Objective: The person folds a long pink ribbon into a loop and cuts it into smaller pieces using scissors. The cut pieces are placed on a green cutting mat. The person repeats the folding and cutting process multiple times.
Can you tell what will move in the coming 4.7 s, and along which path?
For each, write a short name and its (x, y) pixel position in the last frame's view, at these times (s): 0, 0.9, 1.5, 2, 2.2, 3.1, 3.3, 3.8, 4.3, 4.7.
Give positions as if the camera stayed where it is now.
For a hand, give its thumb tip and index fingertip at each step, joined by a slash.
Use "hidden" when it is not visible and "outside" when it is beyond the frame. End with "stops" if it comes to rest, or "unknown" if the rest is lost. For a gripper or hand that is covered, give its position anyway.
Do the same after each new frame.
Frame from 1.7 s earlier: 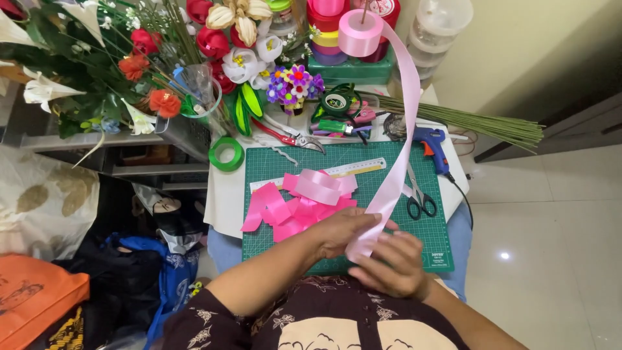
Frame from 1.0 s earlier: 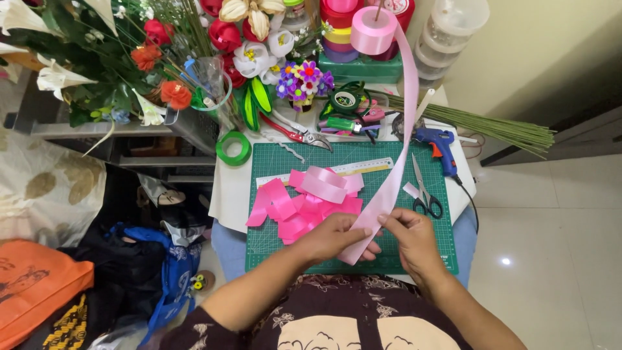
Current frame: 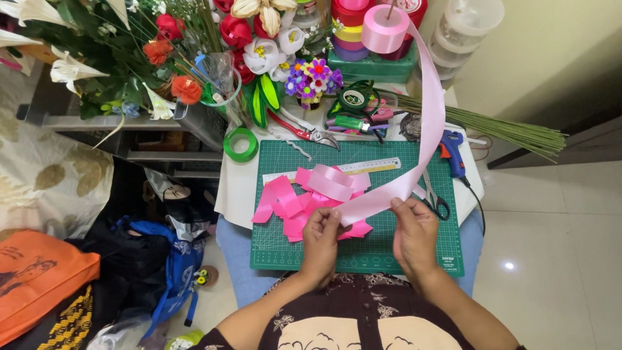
long light pink satin ribbon: (408, 181) (393, 182) (390, 173) (392, 174) (392, 174) (388, 175) (388, 175) (389, 173) (386, 175) (384, 171)
left hand: (336, 211)/(341, 213) (369, 224)/(364, 188) (370, 223)/(370, 215) (381, 221)/(378, 217) (381, 220)/(377, 217) (374, 218)/(366, 217) (373, 219)/(365, 203) (385, 196)/(404, 196) (388, 198)/(400, 193) (383, 195)/(392, 196)
right hand: (391, 197)/(395, 208) (371, 216)/(382, 225) (387, 220)/(389, 218) (390, 220)/(393, 214) (389, 220)/(390, 218) (380, 219)/(385, 221) (379, 219)/(386, 218) (383, 226)/(392, 225) (381, 236)/(392, 232) (390, 187)/(384, 184)

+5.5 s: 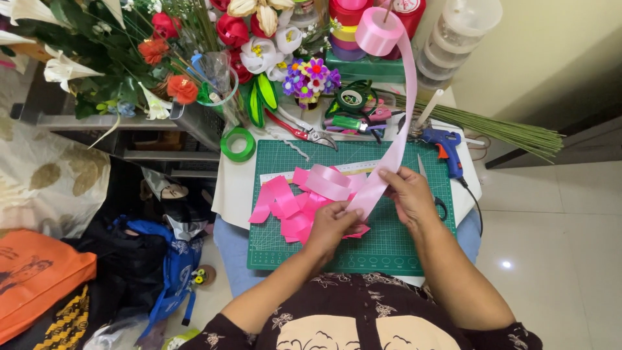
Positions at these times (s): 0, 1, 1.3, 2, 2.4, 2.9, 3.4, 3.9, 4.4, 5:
left hand: (361, 212)/(360, 206) (358, 209)/(356, 208) (349, 206)/(352, 206) (358, 223)/(353, 223) (358, 223)/(350, 213) (354, 225)/(350, 217) (346, 220)/(349, 225) (359, 207)/(353, 183) (365, 203)/(364, 194) (375, 200)/(374, 194)
right hand: (376, 172)/(379, 169) (384, 167)/(386, 170) (384, 167)/(386, 170) (372, 177)/(377, 178) (367, 173)/(373, 176) (366, 175)/(372, 177) (366, 179)/(372, 181) (364, 186)/(369, 188) (372, 203)/(376, 199) (387, 202)/(393, 196)

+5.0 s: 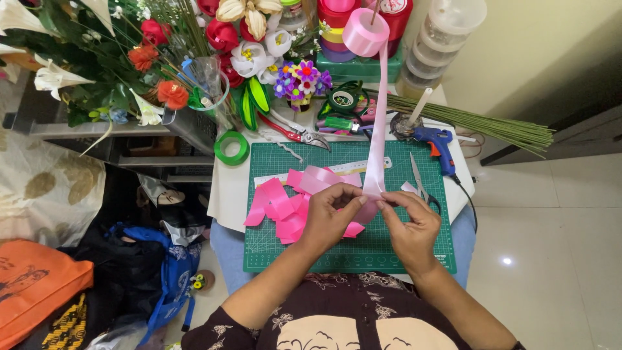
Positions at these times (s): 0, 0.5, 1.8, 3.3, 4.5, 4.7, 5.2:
left hand: (366, 199)/(365, 193) (366, 195)/(366, 191) (373, 191)/(379, 189) (358, 224)/(360, 221) (364, 186)/(362, 178) stops
right hand: (378, 201)/(383, 195) (382, 198)/(381, 193) (384, 192)/(382, 192) (367, 210)/(365, 212) (377, 181)/(376, 179) (376, 181)/(377, 179) (379, 187)/(380, 186)

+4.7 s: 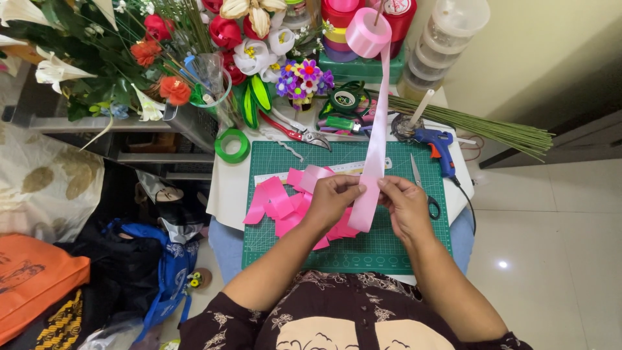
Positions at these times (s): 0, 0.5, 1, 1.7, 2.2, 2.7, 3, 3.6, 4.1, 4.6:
long light pink satin ribbon: (374, 165) (378, 162) (382, 156) (380, 154) (380, 152) (377, 152) (378, 152) (369, 150) (362, 171) (367, 170)
left hand: (365, 187)/(363, 179) (366, 191)/(365, 180) (367, 189)/(368, 183) (372, 184)/(369, 184) (370, 186)/(366, 183) (373, 166)/(385, 171) (374, 157)/(392, 159) (370, 165)/(374, 167) (351, 212)/(358, 218) (353, 210)/(359, 215)
right hand: (378, 181)/(379, 179) (381, 188)/(382, 186) (384, 186)/(385, 184) (382, 185)/(382, 185) (376, 185)/(382, 185) (375, 188)/(391, 183) (378, 190)/(396, 185) (389, 156)/(383, 150) (362, 186)/(361, 188) (355, 196)/(359, 190)

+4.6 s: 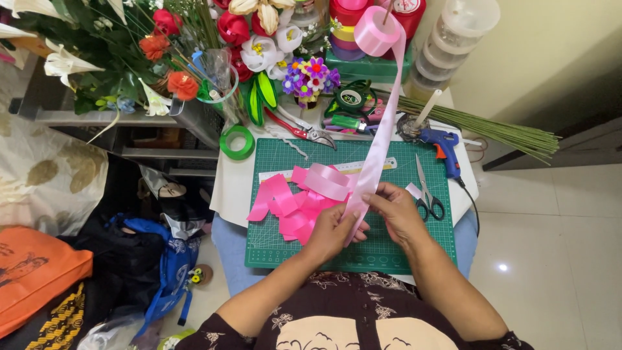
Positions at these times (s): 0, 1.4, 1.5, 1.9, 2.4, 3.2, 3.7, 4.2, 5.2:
long light pink satin ribbon: (372, 170) (395, 169) (395, 168) (397, 169) (398, 166) (393, 164) (392, 162) (405, 155) (395, 150)
left hand: (357, 210)/(363, 216) (348, 219)/(349, 219) (347, 218)/(347, 218) (339, 214)/(336, 217) (326, 207)/(329, 212) (364, 191)/(361, 189) (371, 193)/(370, 189) (380, 192)/(382, 189) (380, 190)/(375, 189)
right hand: (360, 196)/(364, 190) (367, 187)/(370, 184) (367, 186)/(371, 183) (368, 183)/(373, 180) (366, 181)/(370, 171) (369, 188)/(374, 186) (372, 195)/(376, 195) (393, 191)/(396, 188) (385, 193)/(390, 191)

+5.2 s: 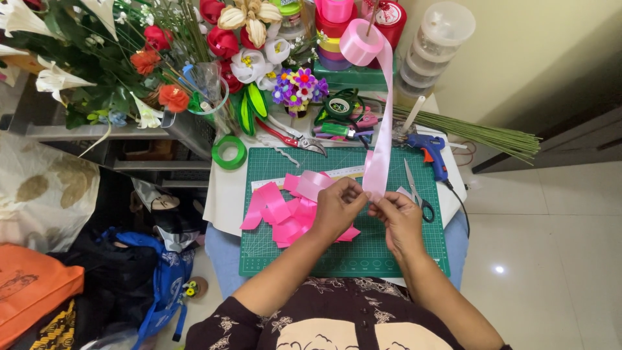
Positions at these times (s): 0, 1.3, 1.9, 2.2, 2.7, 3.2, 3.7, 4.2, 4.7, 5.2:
long light pink satin ribbon: (381, 156) (368, 182) (368, 178) (370, 177) (379, 177) (381, 177) (380, 178) (377, 181) (376, 181) (370, 178)
left hand: (368, 195)/(363, 195) (367, 212)/(379, 212) (362, 210)/(369, 215) (364, 211)/(372, 217) (359, 242)/(362, 242) (353, 243)/(357, 247) (350, 242)/(356, 246) (350, 231)/(346, 206) (361, 205)/(363, 202) (356, 216)/(357, 215)
right hand: (374, 198)/(378, 196) (362, 258)/(368, 239) (363, 198)/(365, 198) (358, 208)/(358, 204) (366, 202)/(367, 194) (367, 197)/(369, 191) (366, 196)/(367, 193) (361, 202)/(365, 199) (361, 206)/(364, 207) (361, 219)/(366, 219)

